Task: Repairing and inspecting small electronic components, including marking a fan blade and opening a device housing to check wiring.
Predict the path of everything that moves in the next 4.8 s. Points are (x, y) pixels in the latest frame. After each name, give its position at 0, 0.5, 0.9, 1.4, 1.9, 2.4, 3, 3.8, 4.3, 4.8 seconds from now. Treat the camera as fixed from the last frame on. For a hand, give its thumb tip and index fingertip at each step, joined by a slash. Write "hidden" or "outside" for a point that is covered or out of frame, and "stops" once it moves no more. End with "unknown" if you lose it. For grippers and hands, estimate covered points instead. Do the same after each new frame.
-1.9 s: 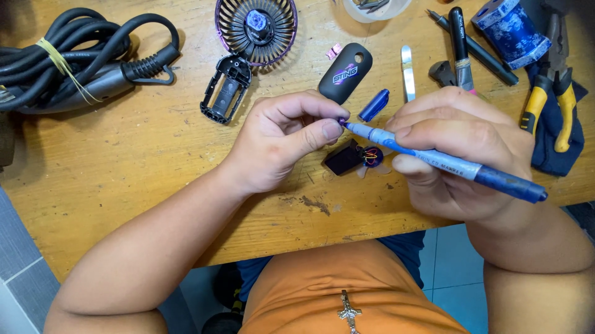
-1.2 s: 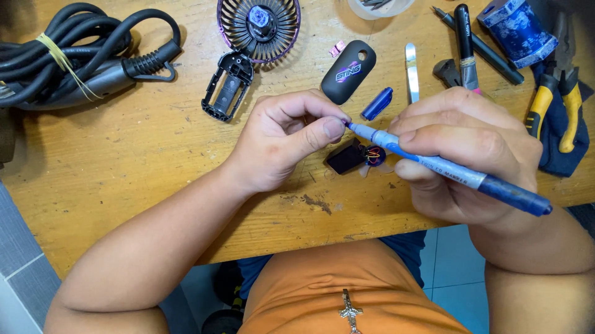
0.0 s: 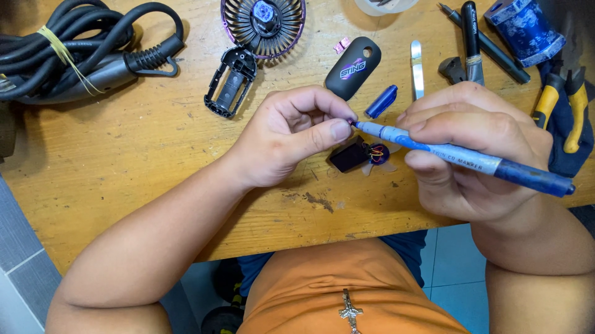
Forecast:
blue CD marker pen: (463, 159) (460, 174) (467, 168) (455, 179) (475, 158) (474, 169) (460, 171) (465, 160) (465, 142) (467, 139)
left hand: (344, 131)/(352, 120) (347, 134)/(349, 124) (345, 133)/(348, 125) (345, 134)/(345, 130) (345, 142)/(351, 128) (339, 131)/(352, 129) (345, 127)/(351, 120) (352, 134)/(359, 121) (356, 137)/(359, 123) (355, 136)/(362, 126)
right hand: (409, 155)/(416, 129) (407, 169)/(412, 143) (412, 164)/(418, 138) (406, 175)/(407, 148) (429, 161)/(427, 135) (431, 173)/(437, 147) (411, 167)/(415, 137) (421, 154)/(424, 137) (429, 144)/(430, 128) (429, 142)/(429, 127)

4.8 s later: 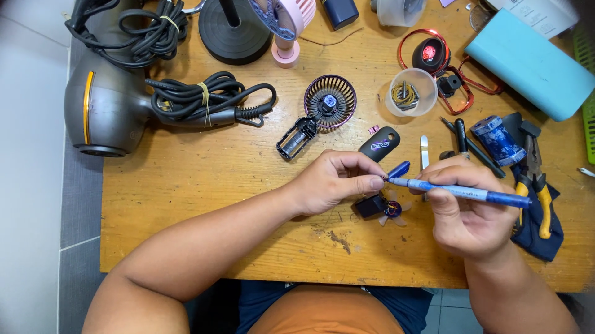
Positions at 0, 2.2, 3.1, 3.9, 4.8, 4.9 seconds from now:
blue CD marker pen: (457, 191) hidden (484, 174) (467, 173) (460, 175) (460, 174)

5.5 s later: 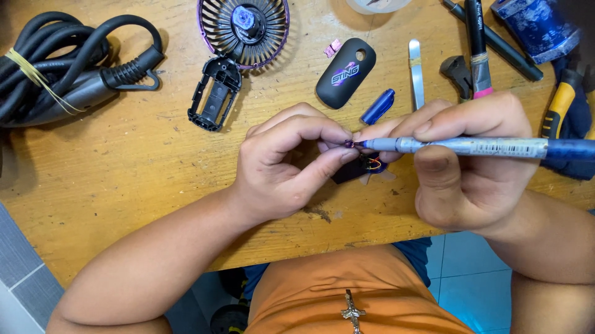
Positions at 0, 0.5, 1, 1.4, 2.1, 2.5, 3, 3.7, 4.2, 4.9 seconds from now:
blue CD marker pen: (476, 147) (541, 106) (451, 108) (390, 112) stops
tiny purple button: (349, 144) (335, 125) hidden hidden hidden hidden hidden hidden hidden hidden
dark battery housing with wires: (350, 170) (350, 170) (346, 162) (350, 164) (350, 154) (363, 138) (353, 141) (356, 148) (359, 147) (363, 147)
left hand: (353, 151)/(347, 137) (339, 132)/(338, 118) (358, 180)/(357, 169) (358, 182)/(358, 174) (345, 184)/(345, 175) (342, 171)/(349, 152) (343, 169)/(347, 149) (337, 175)/(347, 151) (343, 184)/(350, 162) (345, 182)/(353, 164)
right hand: (432, 142)/(427, 128) (483, 105)/(492, 78) (439, 82)/(405, 69) (431, 99)/(402, 88) (355, 189)/(351, 137) (370, 144)/(377, 119) (362, 153)/(369, 130) (361, 163)/(369, 135) (364, 167)/(374, 135) (364, 165)/(376, 138)

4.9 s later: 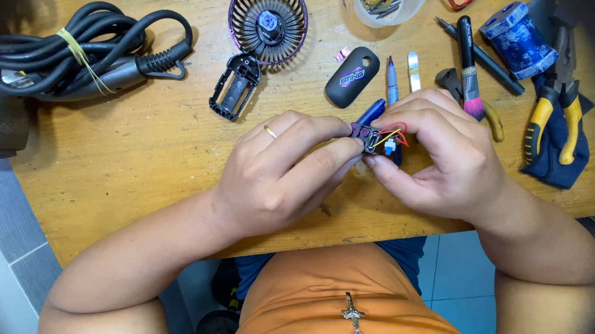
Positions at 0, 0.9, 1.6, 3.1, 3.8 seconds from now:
dark battery housing with wires: (365, 138) (362, 166) (357, 165) (353, 168) (335, 158)
left hand: (351, 156)/(358, 141) (363, 187)/(358, 165) (355, 188)/(353, 169) (354, 188)/(354, 168) (340, 171)/(339, 140)
right hand: (366, 151)/(378, 126) (370, 181)/(364, 149) (363, 184)/(360, 158) (362, 185)/(355, 156) (347, 53)/(345, 34)

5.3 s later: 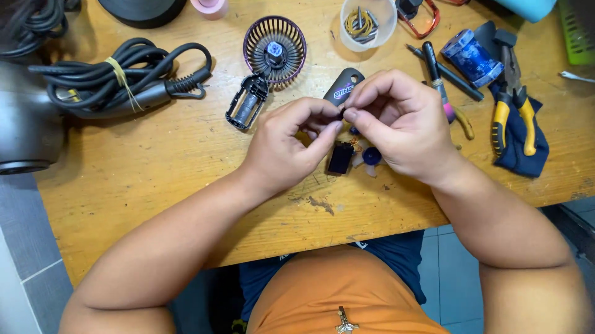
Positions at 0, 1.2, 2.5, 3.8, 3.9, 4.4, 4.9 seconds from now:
dark battery housing with wires: (340, 158) (338, 127) (341, 128) (344, 138) (343, 136) (342, 133) (341, 125)
small pink plastic piece: (341, 111) hidden (384, 104) hidden hidden hidden hidden
left hand: (338, 124)/(339, 116) (339, 137)/(336, 116) (343, 143)/(330, 116) (345, 149)/(340, 126) (344, 148)/(339, 125) (343, 145)/(341, 120) (342, 139)/(339, 110)
right hand: (348, 112)/(361, 104) (346, 137)/(356, 110) (389, 114)/(397, 103) (364, 144)/(366, 136) (364, 144)/(363, 136) (362, 139)/(361, 132) (361, 136)/(359, 124)

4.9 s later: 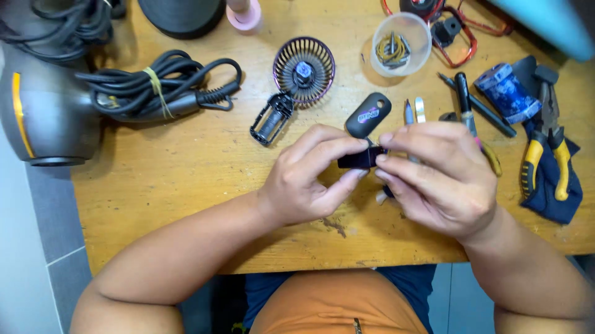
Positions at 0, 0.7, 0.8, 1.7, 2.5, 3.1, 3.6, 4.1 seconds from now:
blue marker cap: (382, 147) (382, 147) (382, 147) (378, 152) (427, 92) (412, 89) (411, 97) (412, 108)
dark battery housing with wires: (361, 158) (349, 142) (360, 135) (345, 145) (348, 152) (355, 163) (347, 145) (356, 144)
left hand: (361, 170)/(361, 142) (354, 154)/(357, 130) (352, 151)/(354, 124) (339, 145)/(345, 135) (346, 153)/(364, 143) (353, 166)/(370, 155) (344, 146)/(362, 138) (350, 140)/(367, 133)
right hand: (380, 171)/(379, 159) (382, 167)/(373, 147) (394, 161)/(389, 139) (386, 155)/(381, 138) (440, 91)/(432, 76) (426, 79)/(426, 77) (386, 110)/(408, 83) (383, 100)/(413, 98)

